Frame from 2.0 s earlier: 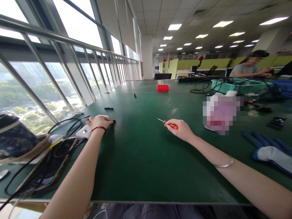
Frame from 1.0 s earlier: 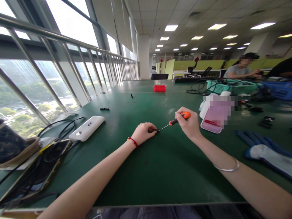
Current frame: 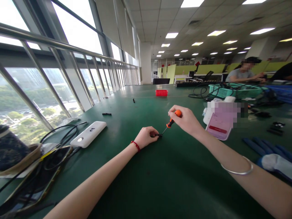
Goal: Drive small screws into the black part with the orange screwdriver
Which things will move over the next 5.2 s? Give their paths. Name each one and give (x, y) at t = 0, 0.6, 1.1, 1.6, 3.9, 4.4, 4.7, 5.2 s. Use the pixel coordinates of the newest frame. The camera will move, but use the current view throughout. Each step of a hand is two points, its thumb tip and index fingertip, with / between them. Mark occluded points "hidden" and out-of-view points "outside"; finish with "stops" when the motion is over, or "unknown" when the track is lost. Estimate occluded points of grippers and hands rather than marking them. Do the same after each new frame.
orange and black screwdriver: (172, 121) (166, 114) (167, 116) stops
right hand: (170, 113)/(172, 117) (163, 104)/(167, 109) (164, 107)/(166, 108) (163, 105)/(167, 110) (164, 107)/(166, 108) stops

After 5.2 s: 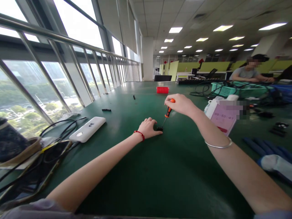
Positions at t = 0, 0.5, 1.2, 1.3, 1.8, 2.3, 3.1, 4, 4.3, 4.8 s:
orange and black screwdriver: (168, 113) (169, 112) (167, 112) (166, 113) (167, 113) (166, 113) (164, 113) (162, 112) stops

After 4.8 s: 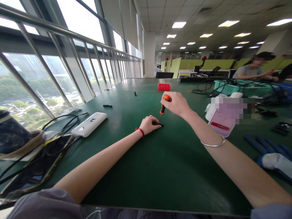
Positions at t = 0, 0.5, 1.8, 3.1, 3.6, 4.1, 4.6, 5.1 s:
orange and black screwdriver: (163, 109) (163, 109) (162, 109) (162, 110) (161, 109) (166, 113) (166, 123) (167, 124)
right hand: (162, 101)/(164, 104) (161, 101)/(163, 104) (160, 103)/(161, 100) (157, 102)/(162, 102) (157, 105)/(159, 101) (164, 108)/(164, 113) (164, 128)/(163, 125) (164, 128)/(163, 126)

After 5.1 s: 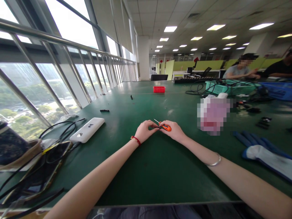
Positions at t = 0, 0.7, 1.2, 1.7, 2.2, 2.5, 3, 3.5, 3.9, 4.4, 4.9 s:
orange and black screwdriver: (163, 125) (162, 125) (162, 127) (163, 125) (171, 120) (171, 120) (153, 135) stops
small black plastic part: (157, 127) (158, 128) (157, 129) (157, 127) (155, 128) (123, 121) (119, 121) stops
left hand: (158, 129)/(158, 129) (157, 128)/(157, 129) (155, 131)/(156, 130) (154, 129)/(155, 129) (156, 130)/(157, 130) (126, 123)/(125, 123) (118, 121)/(118, 121) stops
right hand: (160, 129)/(159, 127) (160, 130)/(159, 128) (159, 131)/(159, 129) (160, 130)/(160, 129) (169, 123)/(168, 122) (169, 124)/(168, 123) (152, 142)/(151, 140) stops

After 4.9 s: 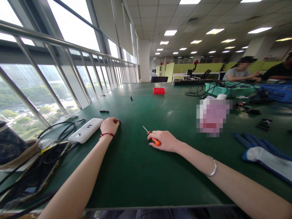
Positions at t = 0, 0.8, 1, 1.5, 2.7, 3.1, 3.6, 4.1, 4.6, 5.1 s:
orange and black screwdriver: (151, 136) (152, 137) (155, 133) (160, 129) (175, 120) (173, 122) (160, 114) (163, 113) (165, 115) (166, 116)
small black plastic part: (119, 122) (120, 121) (134, 122) (154, 131) stops
left hand: (119, 122)/(118, 122) (121, 121)/(120, 121) (135, 123)/(135, 122) (153, 132)/(154, 133) (157, 132)/(155, 134) (157, 133)/(155, 134) (156, 132)/(155, 134) (154, 124)/(153, 119) (139, 117)/(131, 103) (141, 117)/(141, 104)
right hand: (151, 145)/(149, 142) (151, 145)/(149, 142) (153, 139)/(152, 137) (157, 134)/(156, 132) (175, 114)/(179, 120) (172, 116)/(176, 121) (154, 109)/(158, 108) (162, 105)/(163, 104) (165, 110)/(164, 107) (166, 111)/(165, 108)

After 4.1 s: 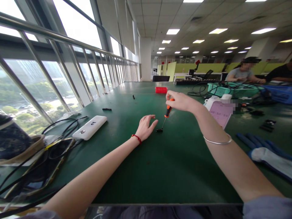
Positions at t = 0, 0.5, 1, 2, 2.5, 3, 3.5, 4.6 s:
left hand: (158, 123)/(156, 117) (143, 115)/(135, 101) (145, 115)/(145, 102) (158, 131)/(157, 130) unknown
right hand: (167, 103)/(167, 102) (170, 108)/(169, 106) (171, 110)/(171, 106) (170, 106)/(167, 103) (165, 105)/(167, 105) (163, 106)/(166, 106) (164, 108)/(162, 105) (165, 107)/(162, 102)

